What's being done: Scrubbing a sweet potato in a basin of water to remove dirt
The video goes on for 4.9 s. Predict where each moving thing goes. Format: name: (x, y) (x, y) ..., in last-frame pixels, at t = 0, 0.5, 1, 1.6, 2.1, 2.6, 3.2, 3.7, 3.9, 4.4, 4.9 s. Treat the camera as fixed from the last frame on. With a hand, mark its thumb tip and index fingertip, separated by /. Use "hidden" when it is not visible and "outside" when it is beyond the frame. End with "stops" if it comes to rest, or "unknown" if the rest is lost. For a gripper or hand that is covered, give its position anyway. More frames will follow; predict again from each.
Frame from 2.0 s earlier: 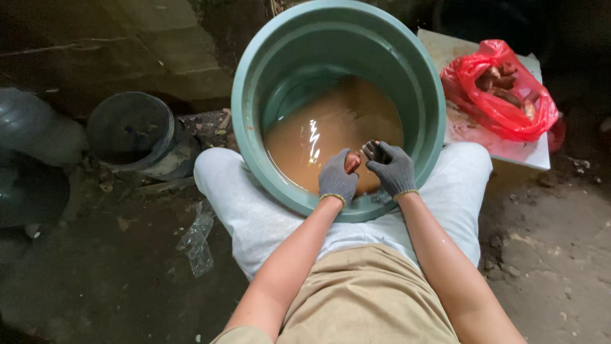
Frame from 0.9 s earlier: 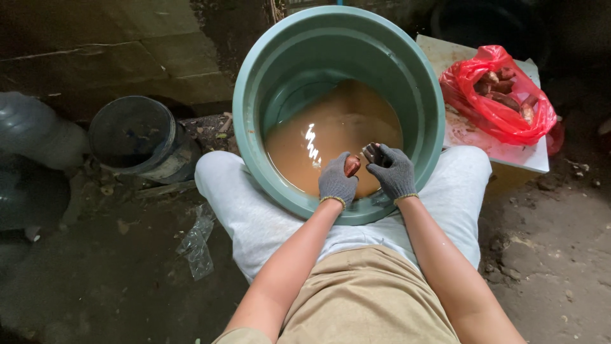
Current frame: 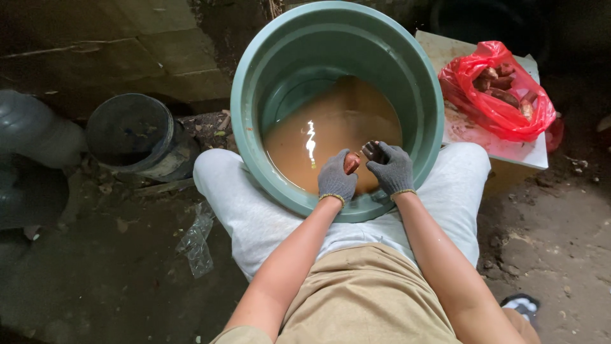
small dark scrub brush: (373, 152) (372, 154) (370, 156) (371, 154) (372, 154) (371, 156) (366, 162) (367, 152) stops
right hand: (365, 166)/(376, 143) (364, 167)/(374, 145) (362, 168)/(373, 148) (365, 167)/(373, 149) (365, 167)/(375, 147) (365, 167)/(373, 148) (362, 174)/(366, 161) (361, 169)/(370, 145) stops

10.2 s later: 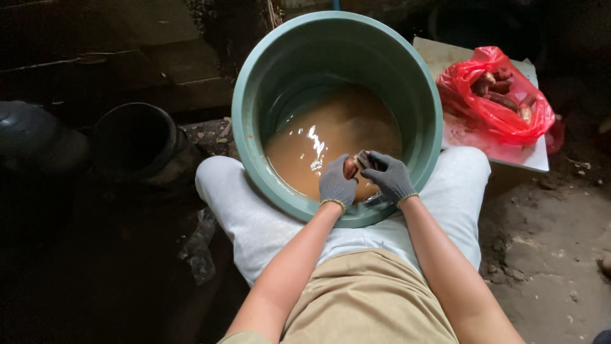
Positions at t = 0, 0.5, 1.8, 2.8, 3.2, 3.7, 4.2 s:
small dark scrub brush: (365, 161) (365, 158) (362, 161) (364, 158) (369, 157) (362, 155) (363, 141)
left hand: (355, 181)/(347, 157) (355, 181)/(347, 157) (355, 181)/(347, 157) (355, 182)/(347, 156) (355, 182)/(347, 156) (355, 181)/(349, 157) (356, 168)/(326, 149)
right hand: (357, 177)/(365, 157) (359, 171)/(367, 152) (359, 174)/(366, 155) (360, 170)/(368, 152) (362, 170)/(373, 151) (359, 168)/(365, 149) (359, 153)/(362, 137)

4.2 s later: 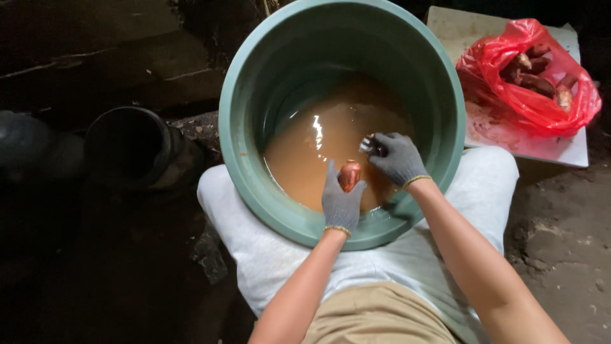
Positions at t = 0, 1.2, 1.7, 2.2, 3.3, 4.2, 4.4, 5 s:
reddish sweet potato: (349, 177) (354, 173) (350, 175) (350, 171) (347, 150) (345, 157) stops
small dark scrub brush: (372, 146) (370, 160) (367, 162) (362, 163) (385, 135) (370, 141) stops
left hand: (364, 184)/(330, 160) (358, 178)/(344, 151) (356, 173)/(333, 154) (341, 138)/(360, 147) (343, 171)/(343, 128) (337, 176)/(343, 141) (339, 172)/(345, 141) (336, 171)/(345, 142)
right hand: (367, 159)/(371, 141) (365, 178)/(364, 151) (364, 180)/(362, 153) (360, 179)/(357, 155) (379, 150)/(388, 128) (363, 156)/(372, 132) stops

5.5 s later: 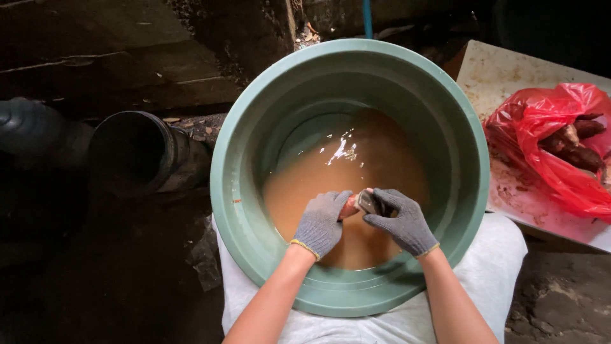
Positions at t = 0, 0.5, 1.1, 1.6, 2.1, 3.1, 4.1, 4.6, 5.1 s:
reddish sweet potato: (347, 207) (353, 206) (351, 208) (351, 208) (336, 199) (348, 221) stops
small dark scrub brush: (370, 203) (391, 189) (377, 195) (380, 193) (385, 196) (368, 207) (380, 189) (363, 218) (371, 210)
left hand: (338, 217)/(352, 195) (339, 219)/(353, 196) (337, 221)/(350, 198) (336, 225)/(351, 195) (348, 210)/(337, 185) (347, 213)/(360, 220) (342, 211)/(355, 219) (349, 208)/(359, 225) (339, 207)/(355, 222)
right hand: (362, 221)/(370, 194) (383, 203)/(396, 180) (371, 213)/(381, 187) (370, 211)/(383, 182) (379, 210)/(388, 189) (361, 228)/(364, 197) (373, 204)/(385, 182) (360, 239)/(358, 207) (362, 229)/(362, 199)

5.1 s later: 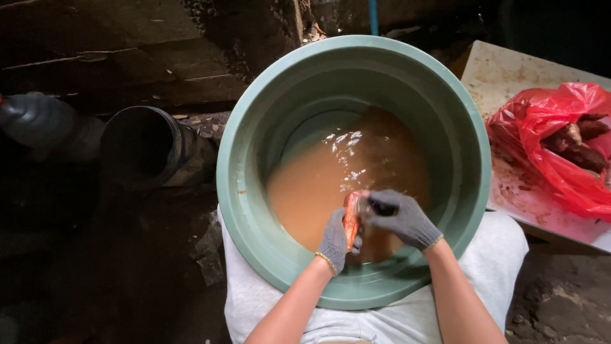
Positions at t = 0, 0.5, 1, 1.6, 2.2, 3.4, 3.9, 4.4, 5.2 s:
small dark scrub brush: (374, 207) (368, 217) (385, 193) (376, 199) (391, 190) (377, 195) (389, 195) (373, 201) (390, 187)
left hand: (342, 205)/(358, 220) (360, 202)/(368, 222) (347, 209)/(360, 215) (345, 211)/(351, 206) (352, 212)/(355, 205) (360, 232)/(349, 199) (366, 220)/(347, 196) stops
right hand: (364, 226)/(365, 196) (364, 238)/(363, 205) (380, 205)/(390, 186) (367, 217)/(376, 189) (382, 206)/(391, 181) (370, 212)/(380, 188) (381, 207)/(391, 196) (365, 219)/(373, 188) (377, 202)/(395, 179)

